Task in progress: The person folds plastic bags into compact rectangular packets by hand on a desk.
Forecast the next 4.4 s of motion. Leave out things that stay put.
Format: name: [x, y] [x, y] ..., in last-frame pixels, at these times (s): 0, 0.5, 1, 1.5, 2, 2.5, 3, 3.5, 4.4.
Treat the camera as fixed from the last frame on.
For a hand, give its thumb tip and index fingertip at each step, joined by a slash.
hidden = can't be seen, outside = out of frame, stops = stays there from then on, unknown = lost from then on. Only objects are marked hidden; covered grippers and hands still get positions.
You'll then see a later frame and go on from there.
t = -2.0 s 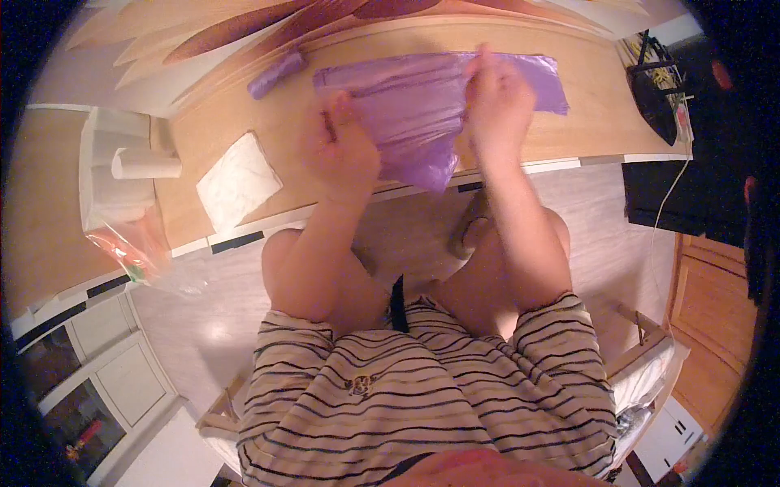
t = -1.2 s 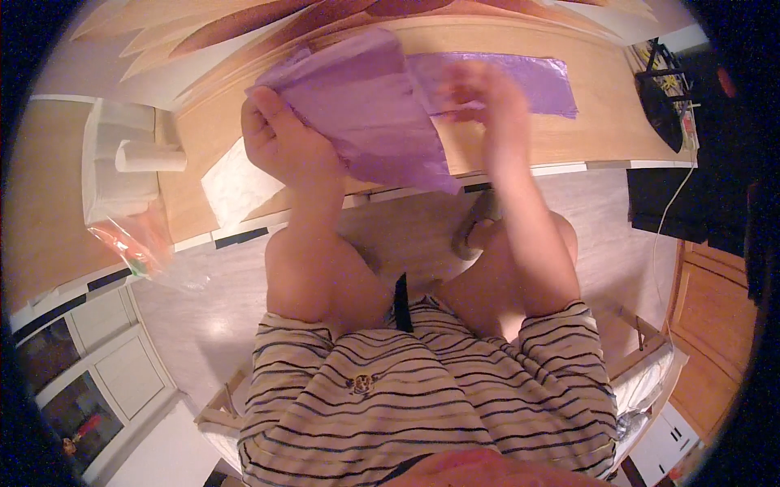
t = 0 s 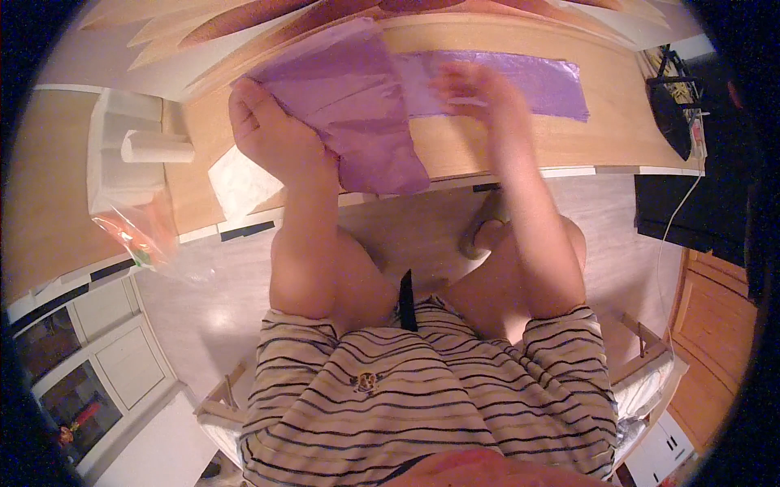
partly folded purple plastic bag: [345, 107] [406, 126] [474, 105] [502, 113] [520, 106] [499, 114] [507, 112] [500, 117] [457, 124]
left hand: [237, 82]/[267, 78] [341, 58]/[361, 68] [391, 84]/[411, 93] [352, 69]/[371, 75] [330, 65]/[343, 64] [435, 103]/[433, 102] [450, 113]/[447, 107] [468, 114]/[461, 113] [426, 78]/[420, 85]
right hand: [463, 71]/[448, 70] [426, 74]/[425, 80] [523, 53]/[510, 68] [577, 55]/[558, 76] [596, 52]/[570, 64] [568, 45]/[552, 66] [579, 52]/[557, 60] [557, 50]/[538, 63] [489, 45]/[473, 75]

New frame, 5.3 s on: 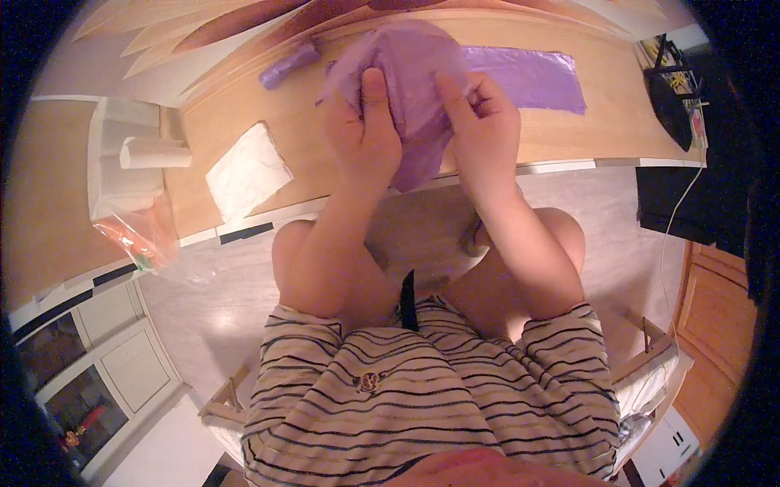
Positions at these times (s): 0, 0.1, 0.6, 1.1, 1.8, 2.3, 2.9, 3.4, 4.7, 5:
partly folded purple plastic bag: [408, 91] [420, 100] [388, 88] [355, 90] [346, 105] [370, 106] [439, 116] [412, 118] [479, 84] [484, 93]
left hand: [370, 68]/[375, 52] [369, 67]/[372, 49] [326, 65]/[332, 43] [266, 65]/[283, 48] [247, 73]/[267, 53] [283, 53]/[279, 40] [385, 83]/[400, 106] [381, 78]/[391, 86] [367, 71]/[365, 72] [415, 97]/[412, 98]
right hand: [441, 80]/[441, 91] [454, 70]/[457, 86] [430, 93]/[423, 92] [467, 61]/[459, 60] [423, 77]/[407, 78] [435, 79]/[430, 88] [494, 65]/[479, 64] [446, 74]/[430, 80] [556, 44]/[534, 70] [563, 47]/[543, 50]

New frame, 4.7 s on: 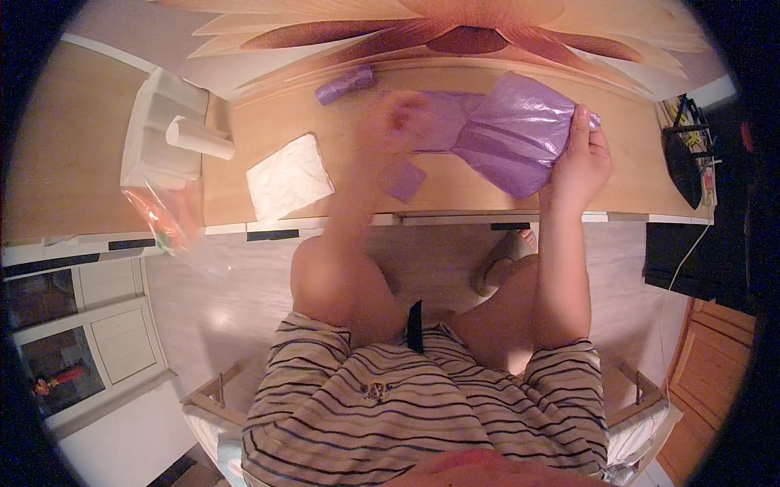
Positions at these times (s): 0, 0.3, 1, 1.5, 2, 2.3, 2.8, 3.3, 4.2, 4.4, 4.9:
partly folded purple plastic bag: [518, 134] [520, 143] [511, 147] [537, 147] [515, 149] [482, 139] [496, 139] [497, 142] [524, 137] [488, 145] [467, 136]
left hand: [425, 106]/[421, 106] [461, 136]/[458, 138] [447, 123]/[444, 124] [495, 153]/[490, 144] [483, 146]/[490, 149] [458, 124]/[466, 130] [395, 88]/[404, 98] [472, 132]/[462, 144] [387, 91]/[405, 108] [428, 106]/[454, 123] [418, 90]/[418, 105]
right hand: [588, 106]/[566, 127] [593, 109]/[575, 110] [583, 106]/[564, 124] [586, 106]/[568, 112] [576, 99]/[540, 99] [505, 122]/[486, 118] [530, 118]/[523, 122] [528, 127]/[522, 131] [567, 120]/[556, 119] [530, 123]/[522, 125] [527, 111]/[517, 120]

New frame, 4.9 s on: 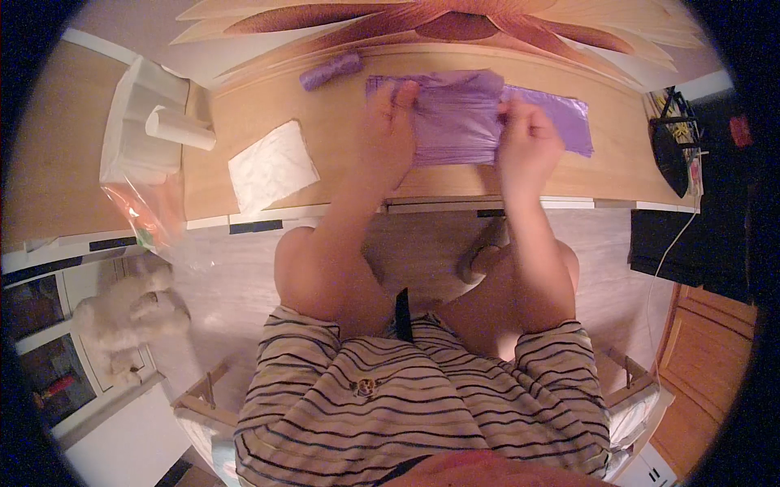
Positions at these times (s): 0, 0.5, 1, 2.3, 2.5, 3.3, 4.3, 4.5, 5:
partly folded purple plastic bag: [453, 119] [454, 139] [450, 133] [484, 178] hidden hidden [465, 141] [465, 139] [473, 153]
left hand: [402, 72]/[402, 89] [420, 103]/[419, 94] [423, 120]/[427, 97] [500, 116]/[472, 81] [503, 136]/[486, 110] [492, 105]/[486, 119] [447, 98]/[448, 101] [436, 99]/[437, 99] [439, 103]/[443, 112]
right hand: [514, 94]/[504, 104] [507, 109]/[475, 113] [531, 110]/[511, 78] [511, 159]/[470, 121] [457, 171]/[426, 127] [418, 171]/[399, 124] [520, 96]/[520, 83] [531, 92]/[529, 82] [543, 94]/[530, 99]

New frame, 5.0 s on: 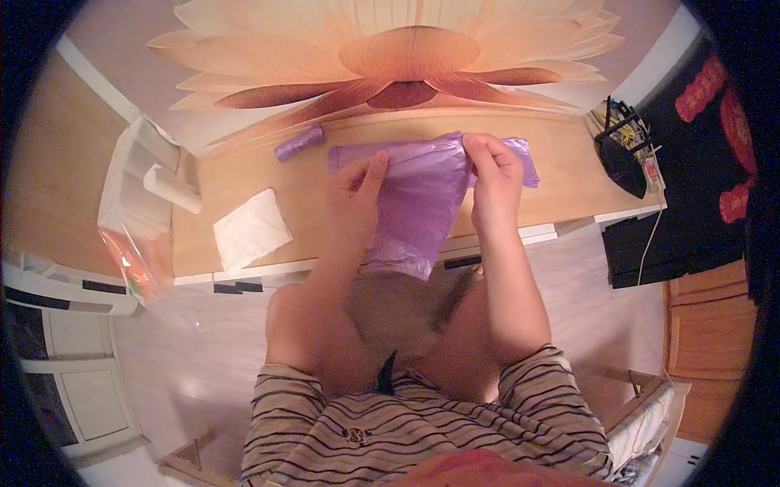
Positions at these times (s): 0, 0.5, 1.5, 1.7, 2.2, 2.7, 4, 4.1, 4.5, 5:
partly folded purple plastic bag: [417, 198] [401, 207] [386, 201] [388, 196] [414, 180] [401, 121] [410, 210] [413, 211] [410, 214] [412, 207]
left hand: [383, 160]/[389, 168] [343, 161]/[349, 161] [347, 147]/[368, 138] [354, 152]/[365, 138] [384, 154]/[382, 110] [377, 119]/[364, 81] [369, 199]/[379, 171] [367, 196]/[375, 167] [386, 184]/[385, 163] [390, 161]/[396, 142]
right hand: [468, 134]/[457, 142] [439, 172]/[440, 188] [432, 166]/[429, 153] [420, 175]/[415, 163] [430, 120]/[430, 116] [452, 90]/[451, 77] [449, 224]/[445, 219] [447, 199]/[447, 196] [417, 181]/[430, 180] [417, 169]/[429, 157]

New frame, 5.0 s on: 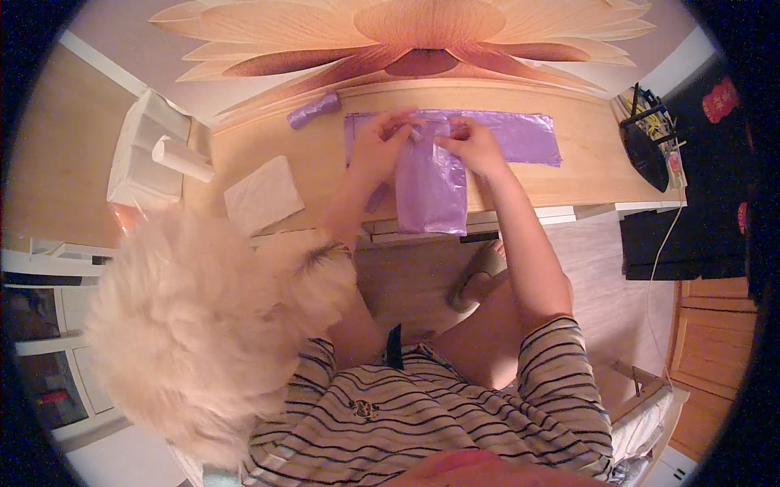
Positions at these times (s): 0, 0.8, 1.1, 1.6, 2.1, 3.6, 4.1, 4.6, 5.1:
partly folded purple plastic bag: [431, 179] [432, 173] [436, 173] [439, 171] [448, 153] [471, 159] [458, 162] [439, 164] [446, 187]
left hand: [410, 131]/[417, 112] [417, 147]/[405, 112] [446, 201]/[428, 151] [439, 214]/[420, 163] [429, 165]/[390, 128] [419, 156]/[412, 154] [396, 131]/[404, 137] [401, 158]/[383, 125] [428, 175]/[418, 116]
right hand: [438, 141]/[450, 129] [457, 128]/[459, 128] [455, 129]/[462, 126] [436, 136]/[448, 121] [462, 118]/[462, 116] [499, 116]/[506, 127] [491, 126]/[507, 147] [479, 137]/[488, 138] [421, 160]/[421, 141]

